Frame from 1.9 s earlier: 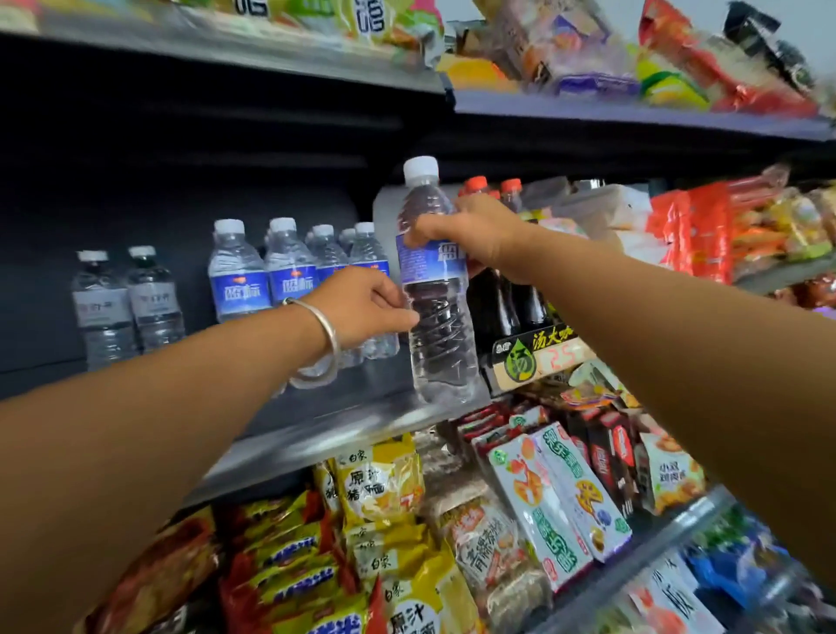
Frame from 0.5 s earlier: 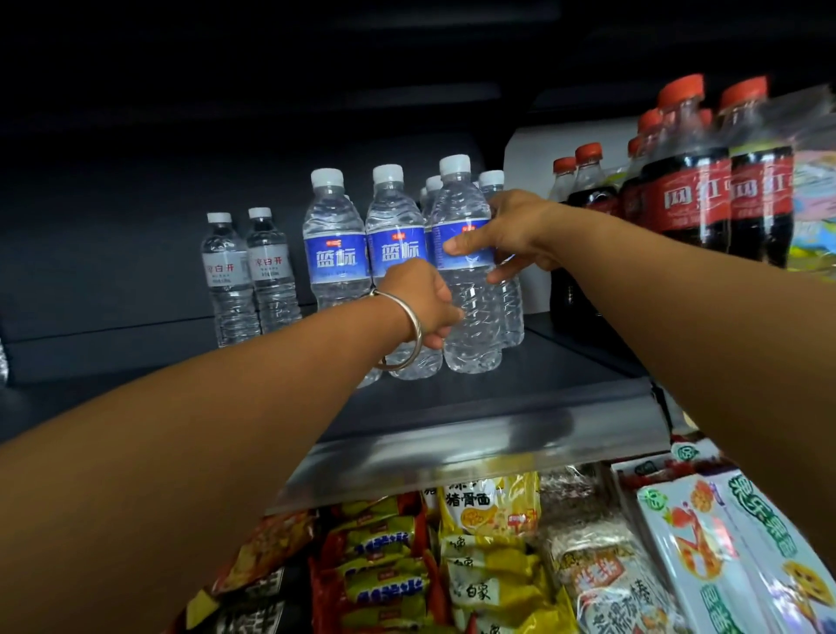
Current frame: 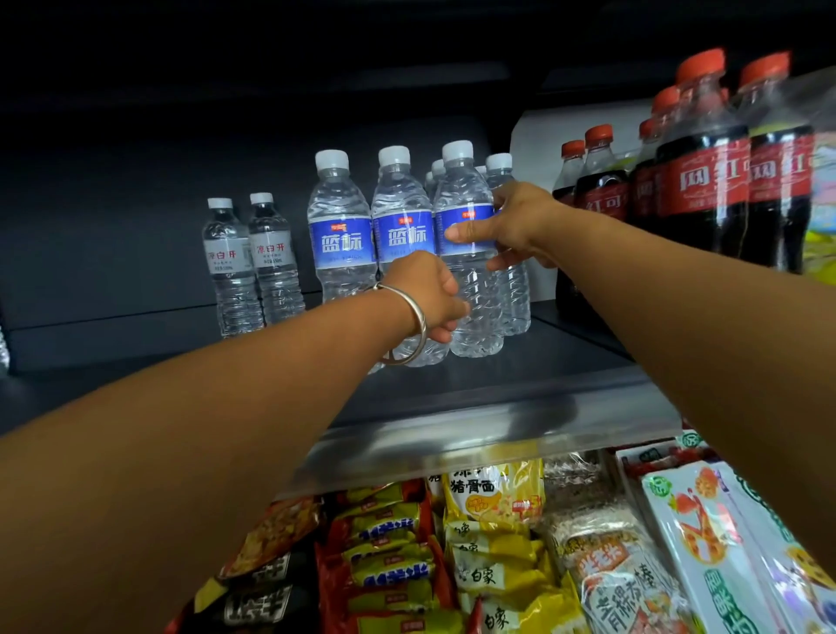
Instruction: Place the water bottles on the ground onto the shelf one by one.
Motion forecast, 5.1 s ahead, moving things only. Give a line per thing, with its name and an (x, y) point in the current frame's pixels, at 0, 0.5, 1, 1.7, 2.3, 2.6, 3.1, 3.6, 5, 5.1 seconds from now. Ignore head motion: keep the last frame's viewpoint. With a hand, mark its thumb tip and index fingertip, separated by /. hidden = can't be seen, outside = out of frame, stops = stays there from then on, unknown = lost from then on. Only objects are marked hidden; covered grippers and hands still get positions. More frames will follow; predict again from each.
blue-label water bottle: hidden hidden hidden outside outside outside outside outside (532, 247) (532, 247)
left hand: (466, 308)/(457, 296) (526, 344)/(509, 305) outside outside outside outside outside outside/(626, 631) (516, 311)/(512, 301) (519, 309)/(514, 297)
right hand: (442, 234)/(471, 221) (533, 289)/(537, 230) outside outside outside outside outside outside/(697, 625) (498, 187)/(524, 187) (497, 185)/(526, 182)

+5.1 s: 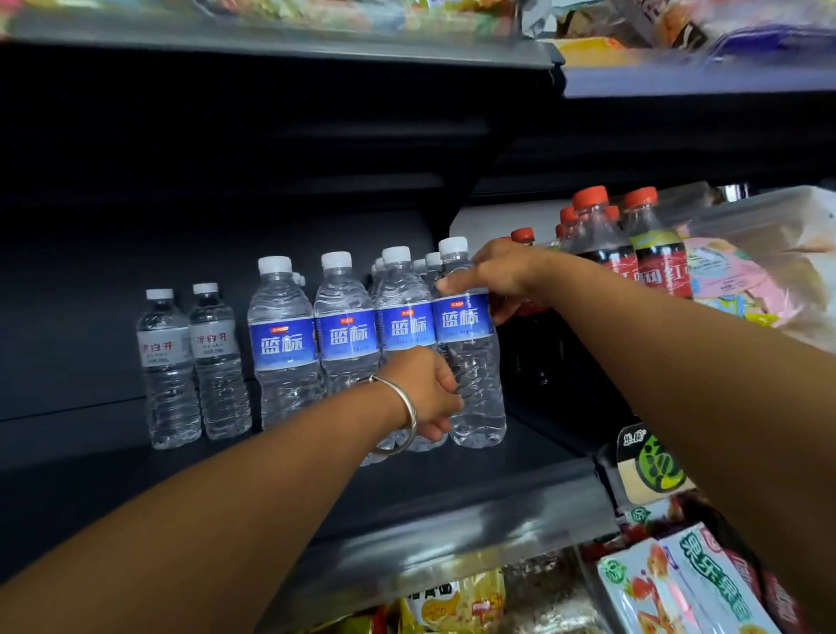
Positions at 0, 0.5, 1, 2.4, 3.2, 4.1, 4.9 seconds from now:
blue-label water bottle: (468, 344) (465, 341) (464, 338) hidden hidden hidden (458, 366)
blue-label water bottle: outside outside outside outside outside outside (352, 354)
left hand: (459, 403)/(454, 392) (454, 414)/(452, 404) (465, 425)/(462, 416) outside outside outside (236, 428)/(211, 434)
right hand: (433, 286)/(461, 280) (440, 279)/(462, 270) (447, 282)/(469, 286) outside outside outside (231, 276)/(276, 279)

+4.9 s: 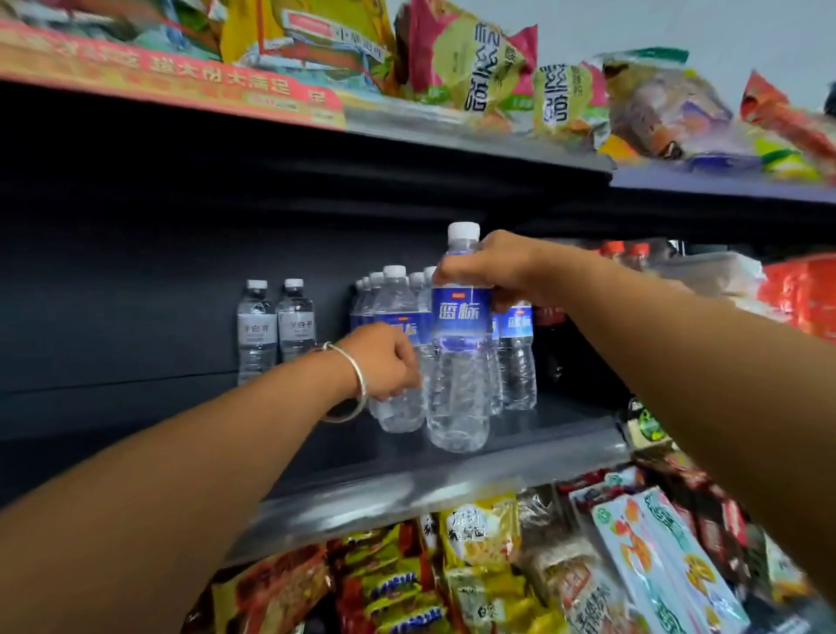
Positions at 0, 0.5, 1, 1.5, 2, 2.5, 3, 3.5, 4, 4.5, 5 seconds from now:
blue-label water bottle: (460, 340) (420, 353) (419, 352) (410, 343) stops
blue-label water bottle: outside outside outside outside outside outside outside outside outside (691, 628) (550, 344)
left hand: (415, 379)/(414, 379) (389, 399)/(385, 396) (393, 403)/(394, 401) (419, 415)/(407, 413) outside outside outside outside outside (627, 614)/(621, 572) (496, 369)/(496, 350)
right hand: (435, 280)/(456, 284) (397, 304)/(418, 310) (400, 304)/(418, 308) (442, 325)/(462, 298) outside/(616, 558) outside outside outside outside (673, 590)/(665, 566) (514, 299)/(543, 312)

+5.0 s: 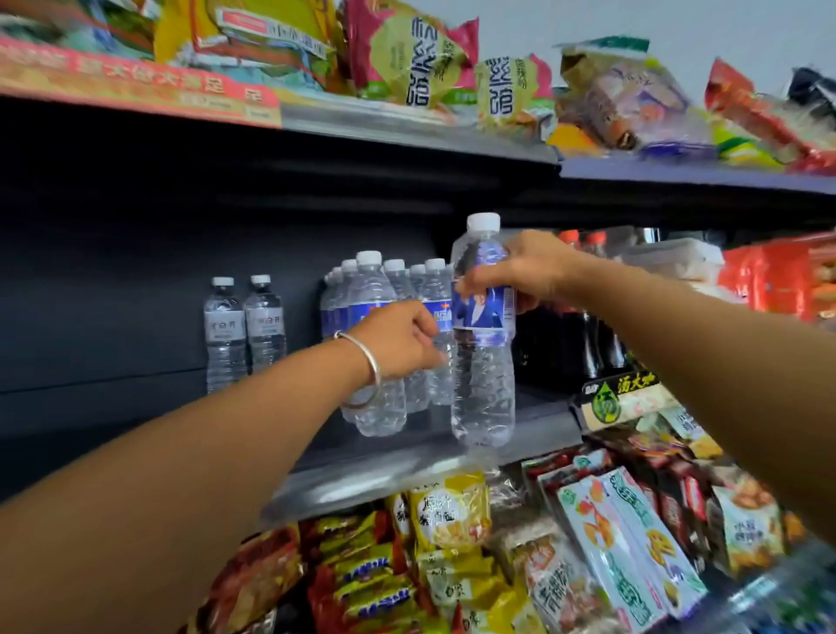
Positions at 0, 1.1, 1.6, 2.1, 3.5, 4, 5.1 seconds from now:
blue-label water bottle: (483, 332) (436, 339) (437, 338) (436, 337) (419, 333) stops
left hand: (441, 358)/(439, 339) (433, 366)/(414, 337) (434, 386)/(415, 371) (435, 377)/(427, 352) (501, 443)/(491, 413) outside outside
right hand: (454, 290)/(479, 302) (419, 305)/(439, 301) (419, 301)/(435, 297) (415, 291)/(431, 295) (503, 409)/(504, 362) outside outside

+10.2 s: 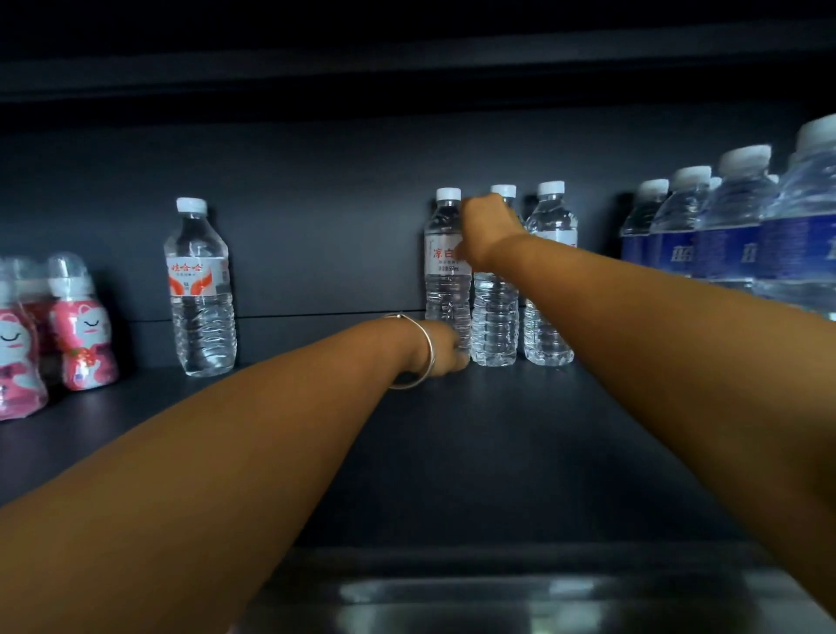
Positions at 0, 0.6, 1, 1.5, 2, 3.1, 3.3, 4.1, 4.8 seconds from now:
white-label water bottle: (448, 277) (438, 259) stops
white-label water bottle: hidden hidden hidden hidden hidden hidden hidden outside (440, 287)
left hand: (469, 353)/(456, 341) (650, 406)/(599, 350) outside outside outside outside outside (572, 367)/(579, 357) (413, 362)/(406, 356)
right hand: (470, 242)/(469, 228) (631, 367)/(602, 277) outside outside unknown

